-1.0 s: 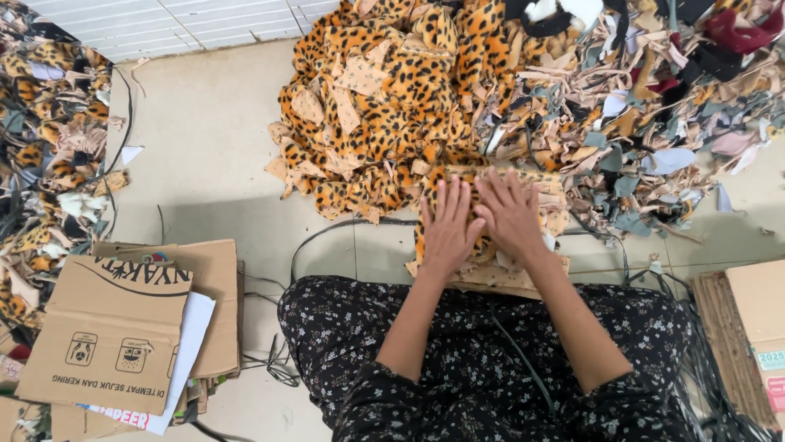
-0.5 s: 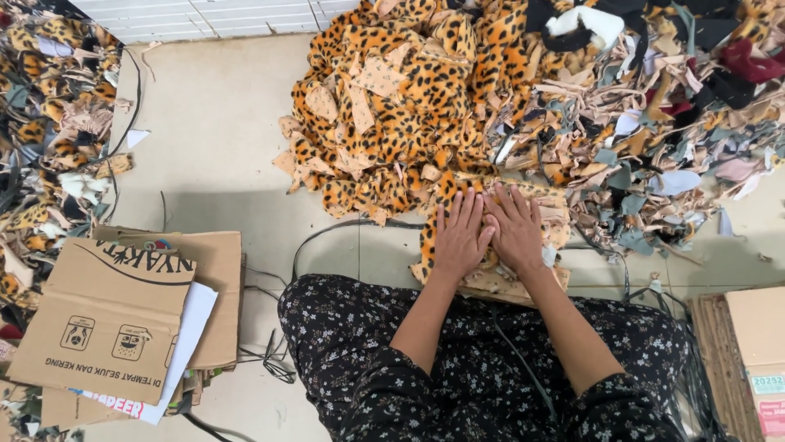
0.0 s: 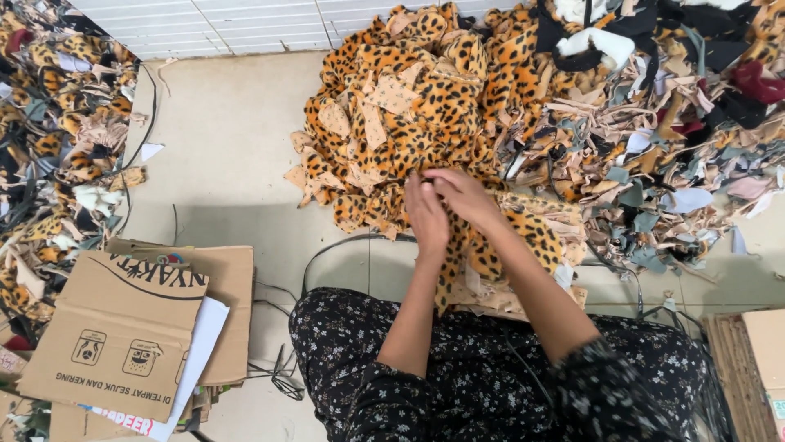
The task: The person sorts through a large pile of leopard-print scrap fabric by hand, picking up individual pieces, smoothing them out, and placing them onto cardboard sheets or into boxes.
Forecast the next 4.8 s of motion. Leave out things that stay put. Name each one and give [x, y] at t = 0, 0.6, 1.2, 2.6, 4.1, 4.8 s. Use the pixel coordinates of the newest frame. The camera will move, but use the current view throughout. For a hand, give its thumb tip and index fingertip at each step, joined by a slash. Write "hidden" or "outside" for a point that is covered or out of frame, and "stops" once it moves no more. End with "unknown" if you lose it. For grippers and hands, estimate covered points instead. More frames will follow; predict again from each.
long leopard-print fabric scrap: [427, 176] [418, 177] [499, 267] [505, 271] [495, 277] [495, 277]
small leopard-print fabric scrap: hidden hidden hidden hidden [471, 175] [459, 240]
left hand: [428, 184]/[417, 172] [389, 160]/[403, 166] [452, 256]/[446, 248] [505, 244]/[499, 216] [472, 175]/[467, 165] [457, 252]/[447, 252]
right hand: [436, 182]/[424, 172] [429, 192]/[432, 191] [553, 273]/[551, 274] [507, 240]/[514, 215] [493, 172]/[488, 163] [472, 238]/[477, 232]

